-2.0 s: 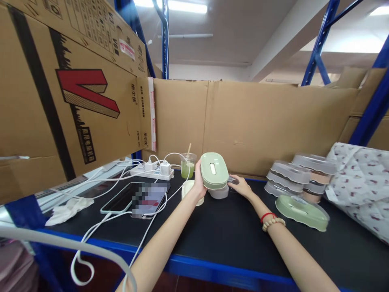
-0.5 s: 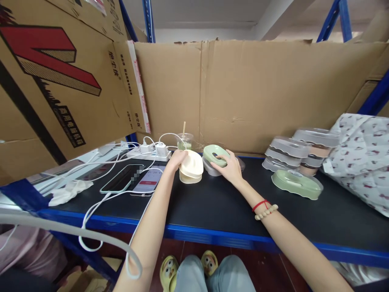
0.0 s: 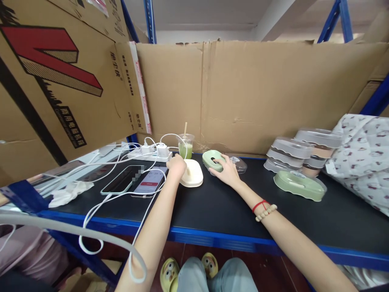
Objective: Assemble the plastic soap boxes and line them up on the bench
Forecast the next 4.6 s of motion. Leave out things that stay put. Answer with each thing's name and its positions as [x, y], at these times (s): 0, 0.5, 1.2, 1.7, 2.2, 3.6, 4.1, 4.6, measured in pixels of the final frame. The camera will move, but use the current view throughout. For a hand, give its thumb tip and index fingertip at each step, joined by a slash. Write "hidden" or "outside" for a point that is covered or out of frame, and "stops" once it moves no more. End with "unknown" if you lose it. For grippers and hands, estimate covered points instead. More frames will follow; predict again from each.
cream soap box insert: [192, 171] [201, 169] [201, 162] [196, 165] stops
green soap box shell: [299, 187] [299, 187] [299, 187] [299, 187] hidden [239, 188] stops
clear soap box lid: [300, 181] [300, 181] [300, 181] [300, 181] hidden [240, 168] [245, 146] [239, 161]
left hand: [183, 164]/[182, 159] [190, 162]/[192, 163] [210, 177]/[213, 165] [225, 173]/[228, 159] [224, 174]/[228, 163] [226, 162]/[225, 153] [238, 181]/[237, 169] [239, 197]/[238, 176]
right hand: [209, 170]/[211, 162] [213, 166]/[216, 158] [239, 158]/[238, 158] [241, 156]/[240, 151] unknown

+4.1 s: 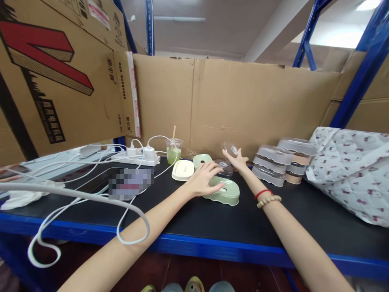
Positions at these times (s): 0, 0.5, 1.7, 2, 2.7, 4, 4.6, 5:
green soap box shell: [222, 191] [223, 190] [223, 186] [225, 186] [217, 184] [209, 158] [210, 156] [211, 154]
clear soap box lid: [232, 151] [225, 164] [222, 161] [221, 165] [225, 169] stops
left hand: [223, 184]/[223, 172] [225, 202]/[225, 180] [227, 197]/[228, 180] [222, 191]/[223, 188] [195, 158]/[195, 165] [203, 148]/[216, 156] [207, 153]/[214, 157] [203, 147]/[216, 154]
right hand: [222, 151]/[239, 150] [217, 160]/[218, 157] [214, 158]/[216, 155] [214, 167]/[216, 161] [221, 197]/[214, 181] [207, 172]/[207, 158] [208, 170]/[207, 158] [209, 168]/[208, 157]

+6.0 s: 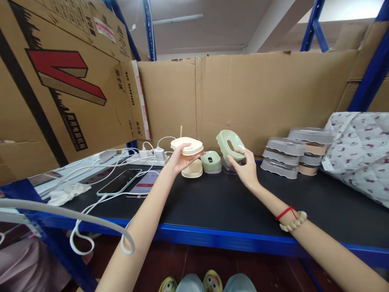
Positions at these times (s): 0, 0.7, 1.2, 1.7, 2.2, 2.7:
green soap box shell: [232, 145] [224, 150] [212, 156] stops
cream soap box insert: [187, 146] [193, 163] [196, 167] [201, 162] [187, 167] [187, 167]
grey soap box shell: [285, 148] [285, 148] [285, 148] [285, 148] [284, 148] [279, 135]
clear soap box lid: [286, 142] [286, 142] [286, 142] [286, 142] [285, 143] [282, 127]
left hand: [191, 144]/[197, 143] [183, 162]/[185, 157] [195, 163]/[192, 160] [204, 161]/[206, 160] [207, 165]/[212, 164] [214, 154]/[214, 153]
right hand: [227, 155]/[232, 152] [217, 159]/[222, 155] [204, 163]/[210, 158] [272, 150]/[283, 139] [274, 148]/[294, 141] [267, 139]/[292, 133]

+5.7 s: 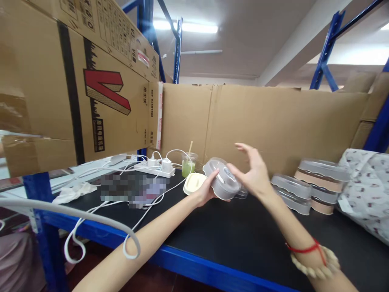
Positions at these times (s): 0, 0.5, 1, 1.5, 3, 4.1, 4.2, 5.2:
grey soap box shell: [221, 181] [213, 172] [211, 172] [213, 169] [209, 164] [210, 166] [210, 166] [226, 162]
clear soap box lid: [223, 174] [224, 163] [238, 183] [241, 186] [237, 184] [243, 188] stops
left hand: [219, 169]/[230, 173] [210, 163]/[220, 167] [197, 160]/[219, 168] [211, 163]/[218, 165] [204, 157]/[213, 164] [205, 159]/[212, 164] [205, 159]/[213, 165] [207, 158]/[218, 163]

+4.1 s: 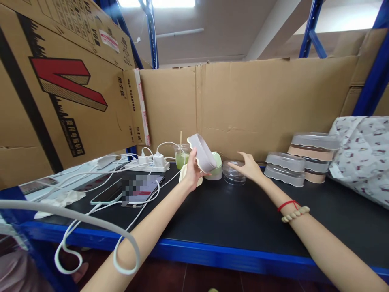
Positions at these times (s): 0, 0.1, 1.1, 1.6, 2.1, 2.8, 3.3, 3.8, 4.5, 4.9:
grey soap box shell: [202, 153] [203, 153] [218, 147] [220, 151] [211, 158] [211, 157] [215, 157] stops
cream soap box insert: hidden hidden [204, 153] [185, 146] [184, 157] [191, 167] [193, 172] [199, 176] stops
grey soap box shell: [285, 163] [285, 163] [285, 163] [285, 163] [285, 163] [285, 163] [285, 163] [282, 162] [280, 162] [263, 148]
clear soap box lid: [286, 157] [286, 157] [286, 157] [286, 157] [286, 157] [286, 157] [286, 157] [283, 156] [280, 157] [267, 142]
left hand: [195, 147]/[205, 151] [196, 147]/[206, 152] [197, 145]/[210, 149] [186, 146]/[188, 146] [191, 161]/[191, 153] [196, 173]/[189, 168] [193, 171]/[187, 165] [193, 156]/[195, 155] [195, 151]/[194, 150] [204, 145]/[203, 149]
right hand: [228, 166]/[235, 153] [226, 170]/[235, 154] [214, 159]/[211, 149] [213, 160]/[220, 156] [208, 167]/[214, 156] [218, 169]/[213, 161] [215, 171]/[212, 163] [272, 161]/[277, 152] [268, 163]/[279, 157] [255, 152]/[267, 145]

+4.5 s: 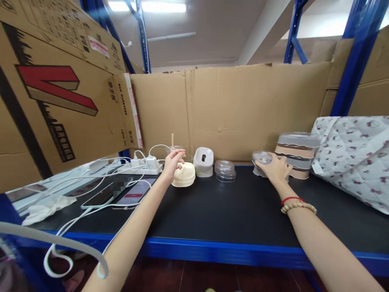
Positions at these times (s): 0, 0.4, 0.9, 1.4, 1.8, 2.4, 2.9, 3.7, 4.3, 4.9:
grey soap box shell: [266, 161] [249, 148] [198, 163] [186, 153] [192, 159] [199, 161] [205, 159] [209, 149] [205, 152] [205, 152]
clear soap box lid: [264, 156] [250, 142] [201, 155] [224, 165] stops
cream soap box insert: hidden hidden hidden hidden hidden hidden [178, 155] [184, 167] [186, 169] [188, 172]
clear soap box lid: hidden [271, 168] [271, 168] [271, 168] [271, 168] [271, 168] [271, 168] [271, 168] [271, 168] [253, 169]
left hand: [185, 153]/[184, 152] [192, 147]/[192, 150] [201, 157]/[200, 163] [182, 142]/[191, 150] [184, 143]/[198, 153] [189, 148]/[203, 157] [169, 141]/[182, 144] [188, 170]/[181, 164] [186, 168]/[183, 161] [188, 159]/[190, 159]
right hand: [256, 162]/[266, 156] [243, 152]/[254, 145] [207, 163]/[209, 154] [220, 165]/[227, 158] [215, 163]/[218, 151] [198, 174]/[199, 157] [202, 171]/[207, 160] [203, 154]/[210, 153] [221, 153]/[222, 149] [240, 171]/[250, 163]

